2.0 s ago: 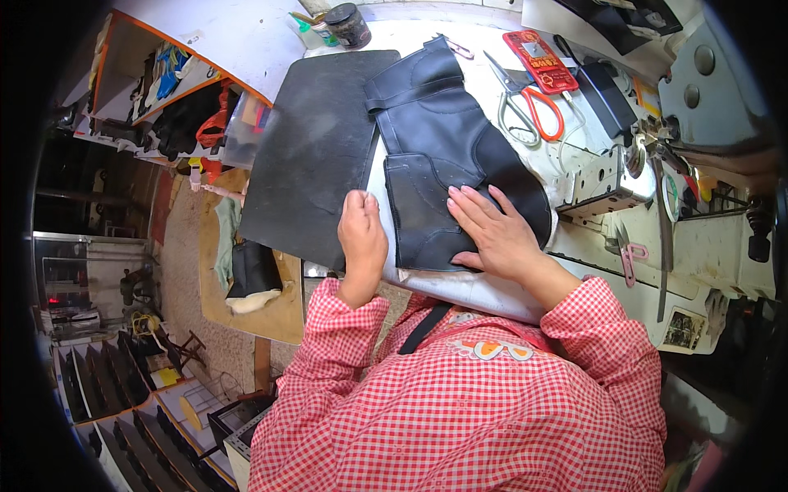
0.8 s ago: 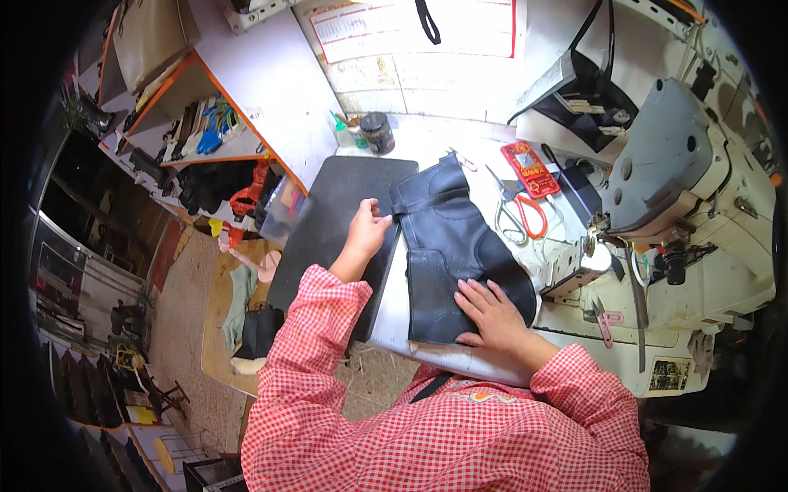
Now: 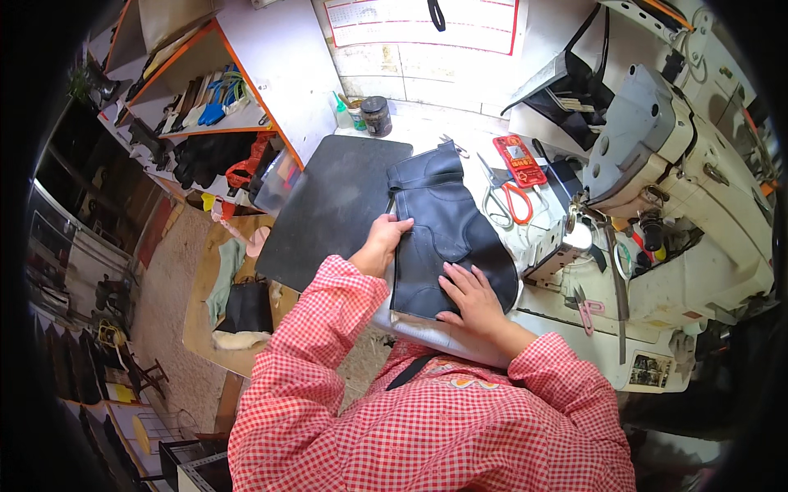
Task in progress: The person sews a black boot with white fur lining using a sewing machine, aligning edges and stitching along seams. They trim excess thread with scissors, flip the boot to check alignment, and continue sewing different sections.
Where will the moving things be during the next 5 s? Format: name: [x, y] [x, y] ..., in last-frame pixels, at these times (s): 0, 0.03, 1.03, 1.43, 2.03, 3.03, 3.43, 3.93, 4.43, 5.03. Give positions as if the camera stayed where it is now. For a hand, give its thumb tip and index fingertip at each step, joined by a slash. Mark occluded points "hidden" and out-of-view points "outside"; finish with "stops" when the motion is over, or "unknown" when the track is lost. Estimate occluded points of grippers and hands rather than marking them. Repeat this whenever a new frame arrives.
black leather boot upper with white fur lining: [446, 234] [446, 234] [422, 243] [412, 254] [412, 248] [425, 235] [402, 247] [394, 269] [394, 261] [394, 261]
left hand: [412, 217]/[403, 217] [414, 217]/[403, 214] [429, 299]/[440, 286] [354, 331]/[328, 309] [339, 302]/[352, 287] [384, 275]/[393, 269] [343, 278]/[351, 265] [336, 273]/[321, 243] [317, 230]/[299, 204] [255, 259]/[246, 255]
right hand: [441, 317]/[443, 279] [441, 319]/[442, 283] [508, 293]/[493, 262] [506, 283]/[493, 275] [494, 292]/[499, 269] [516, 279]/[519, 244] [404, 321]/[398, 286] [437, 285]/[432, 258] [437, 281]/[445, 238] [441, 264]/[442, 222]

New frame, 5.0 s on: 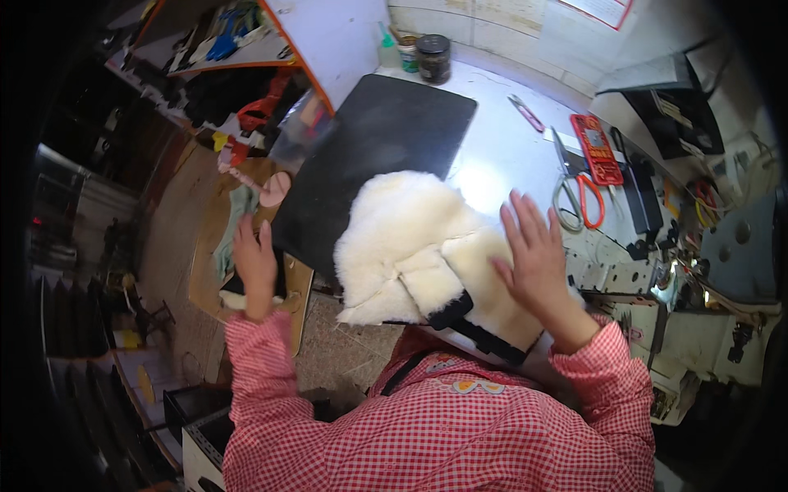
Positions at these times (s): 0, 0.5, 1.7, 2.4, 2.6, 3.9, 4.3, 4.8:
black leather boot upper with white fur lining: [443, 264] [435, 261] [493, 272] [483, 266] [487, 265] [495, 257] [496, 263] [497, 269]
left hand: [268, 227]/[257, 219] [379, 302]/[378, 294] [463, 288]/[461, 251] [478, 276]/[476, 234] [480, 276]/[482, 234] [492, 243]/[489, 217] [497, 242]/[491, 233] [497, 249]/[496, 239]
right hand: [498, 261]/[509, 213] [444, 331]/[427, 294] [534, 349]/[563, 302] [500, 338]/[496, 288] [505, 344]/[500, 298] [510, 230]/[513, 225] stops

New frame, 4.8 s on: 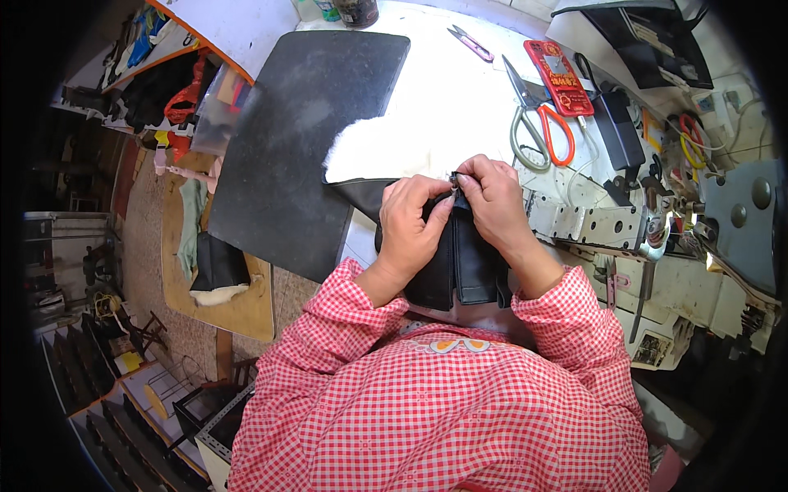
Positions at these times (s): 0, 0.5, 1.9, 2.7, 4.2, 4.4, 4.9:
left hand: [447, 202]/[444, 190] [433, 210]/[435, 182] [435, 213]/[433, 196] [441, 214]/[436, 206] [443, 204]/[448, 183] [443, 202]/[448, 180] [445, 198]/[452, 181]
right hand: [461, 177]/[462, 176] [459, 184]/[460, 183] [475, 176]/[475, 178] [475, 175]/[474, 174] [461, 180]/[464, 187] [461, 181]/[463, 187] [467, 200]/[469, 178]

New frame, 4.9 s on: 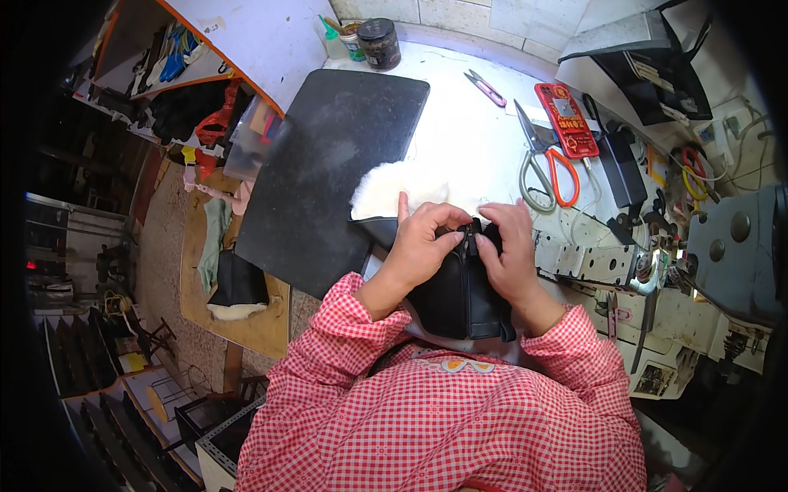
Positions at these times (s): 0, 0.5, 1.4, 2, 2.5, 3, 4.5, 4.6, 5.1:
left hand: [457, 237]/[464, 221] [457, 237]/[465, 223] [460, 227]/[461, 225] [462, 216]/[458, 222] [469, 207]/[460, 217] [465, 215]/[461, 216] [465, 342]/[470, 333] [467, 342]/[472, 333] [464, 339]/[461, 334]
right hand: [477, 240]/[480, 220] [472, 243]/[475, 230] [471, 240]/[470, 241] [469, 263]/[467, 255] [478, 265]/[476, 261] [476, 322]/[477, 318] [470, 322]/[474, 326] [471, 320]/[473, 318] [467, 298]/[466, 288]

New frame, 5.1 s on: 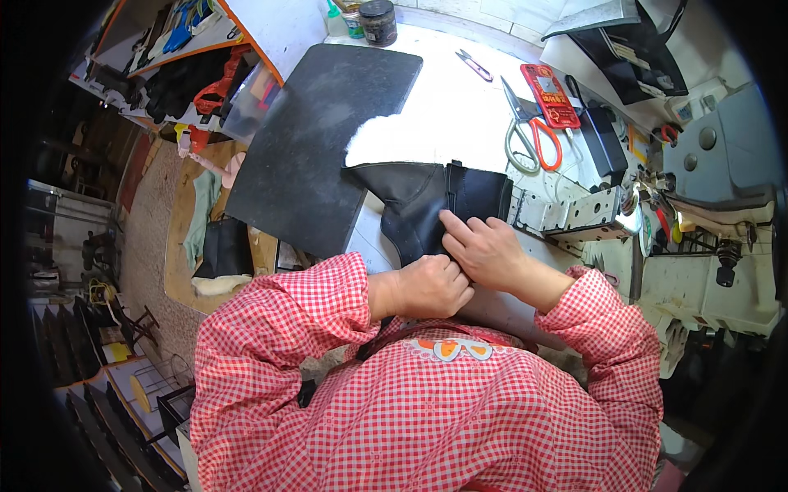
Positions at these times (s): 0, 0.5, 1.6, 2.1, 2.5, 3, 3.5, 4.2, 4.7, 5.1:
left hand: [454, 294]/[451, 288] [457, 286]/[458, 279] [462, 280]/[464, 274] [448, 202]/[445, 179] [441, 185]/[448, 159] [438, 183]/[446, 158] [440, 181]/[446, 158] [443, 180]/[449, 161] stops
right hand: [456, 251]/[455, 241] [450, 216]/[452, 208] [450, 184]/[458, 183] [453, 178]/[460, 166] [453, 183]/[458, 173] [453, 185]/[455, 175] [454, 175]/[454, 168] stops

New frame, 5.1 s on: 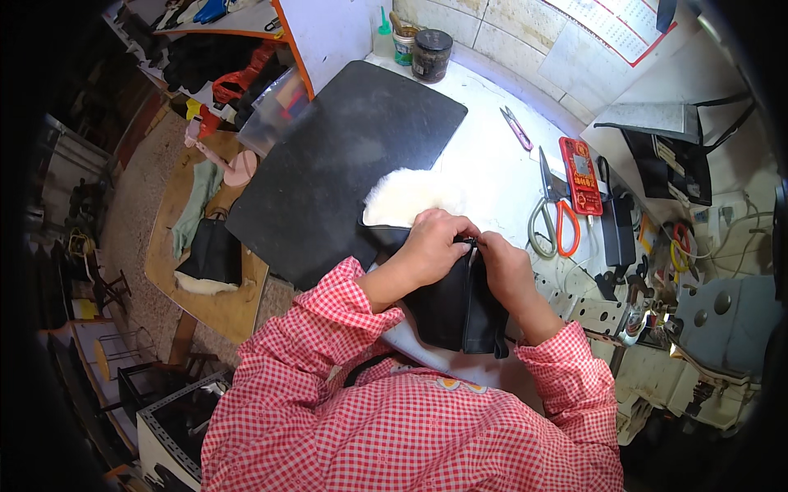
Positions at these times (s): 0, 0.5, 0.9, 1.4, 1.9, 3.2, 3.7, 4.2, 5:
black leather boot upper with white fur lining: [453, 273] [452, 271] [454, 277] [450, 275] [449, 279] [447, 287] [447, 292] [449, 280] [454, 276]
left hand: [463, 245]/[474, 230] [463, 240]/[469, 236] [469, 234]/[464, 236] [462, 239]/[462, 238] [467, 242]/[456, 243] [461, 262]/[457, 262] [467, 245]/[461, 246] [484, 233]/[461, 235] [489, 225]/[470, 224]
right hand: [480, 248]/[480, 238] [481, 261]/[477, 249] [476, 264]/[472, 253] [474, 266]/[469, 255] [475, 264]/[476, 258] [465, 276]/[468, 272] [466, 299]/[467, 297] [469, 280]/[474, 271] [461, 342]/[461, 340]

